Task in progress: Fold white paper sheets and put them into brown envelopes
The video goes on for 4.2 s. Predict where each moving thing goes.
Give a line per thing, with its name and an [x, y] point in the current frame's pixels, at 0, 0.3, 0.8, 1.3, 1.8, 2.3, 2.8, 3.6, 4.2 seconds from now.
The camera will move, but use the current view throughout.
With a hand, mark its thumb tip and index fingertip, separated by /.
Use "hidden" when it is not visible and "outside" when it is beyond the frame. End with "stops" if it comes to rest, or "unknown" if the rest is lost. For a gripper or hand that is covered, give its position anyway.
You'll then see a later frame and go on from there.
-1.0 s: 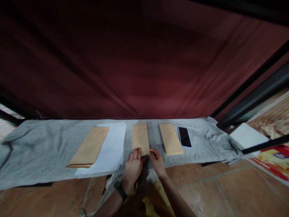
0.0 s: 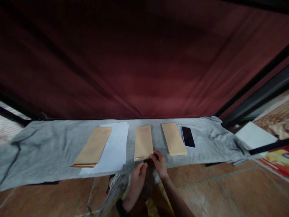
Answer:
right hand: [153, 154]/[152, 153] [153, 154]/[152, 152] [147, 166]/[145, 157] [146, 164]/[145, 155] [151, 166]/[151, 155] [152, 166]/[151, 156] [151, 166]/[151, 156] [149, 167]/[147, 158] [153, 166]/[152, 156]

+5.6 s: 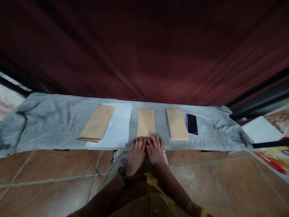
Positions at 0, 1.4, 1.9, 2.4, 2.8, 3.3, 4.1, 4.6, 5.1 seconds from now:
left hand: [143, 150]/[145, 139] [146, 151]/[147, 140] [140, 151]/[143, 140] [138, 151]/[144, 139] [140, 151]/[144, 140] [142, 147]/[141, 136] [148, 138]/[147, 134] [147, 136]/[147, 132] [148, 135]/[147, 132]
right hand: [149, 146]/[147, 138] [155, 147]/[154, 139] [151, 148]/[149, 139] [151, 148]/[150, 139] [154, 139]/[154, 134] [153, 136]/[155, 135] [158, 137]/[159, 136] [155, 139]/[154, 139] [155, 143]/[153, 141]

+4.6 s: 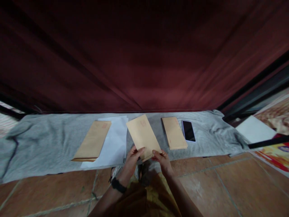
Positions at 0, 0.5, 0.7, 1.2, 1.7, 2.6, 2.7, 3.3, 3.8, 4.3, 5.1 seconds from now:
brown envelope: [144, 137] [144, 140] [146, 141] [146, 140] [148, 140] [148, 135] stops
left hand: [145, 149]/[145, 145] [146, 148]/[145, 144] [144, 146]/[144, 142] [139, 138]/[138, 137] [141, 135]/[140, 134] [145, 152]/[144, 144] [144, 150]/[144, 142] [141, 152]/[146, 144] [148, 158]/[151, 153] [147, 159]/[150, 153] [145, 160]/[150, 152]
right hand: [153, 151]/[153, 152] [154, 156]/[152, 154] [154, 156]/[152, 155] [154, 156]/[154, 160] [154, 156]/[155, 160] unknown

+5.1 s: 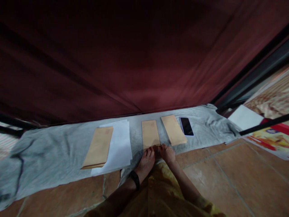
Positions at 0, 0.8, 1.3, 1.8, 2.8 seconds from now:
brown envelope: [150, 134] [151, 135] [150, 135] [143, 131] [168, 126]
left hand: [150, 158]/[154, 151] [144, 161]/[149, 151] [145, 149]/[143, 142] [151, 147]/[149, 146] [170, 135]/[167, 130]
right hand: [160, 147]/[162, 149] [158, 156]/[154, 148] [160, 149]/[159, 146] [160, 142]/[157, 143] [185, 141]/[185, 134]

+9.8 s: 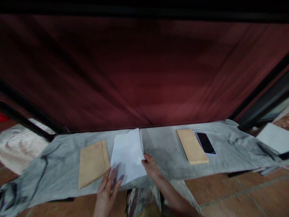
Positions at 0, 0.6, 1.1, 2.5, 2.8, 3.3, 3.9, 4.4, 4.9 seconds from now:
white paper sheet: [128, 156] [150, 173] [161, 124] [163, 161] [162, 157] [161, 150] [163, 161] [162, 153] [162, 152]
left hand: [117, 182]/[115, 170] [135, 159]/[135, 157] [149, 130]/[148, 126] [141, 183]/[159, 176] [150, 174]/[154, 173] [151, 155]/[151, 158] [151, 176]/[158, 171] [151, 155]/[149, 158] [151, 153]/[148, 152]
right hand: [143, 161]/[138, 160] [175, 177]/[168, 169] [183, 132]/[180, 127] [185, 185]/[174, 177] [181, 171]/[177, 169] [176, 151]/[177, 156] [177, 178]/[172, 171] [177, 157]/[176, 157] [177, 156]/[178, 148]

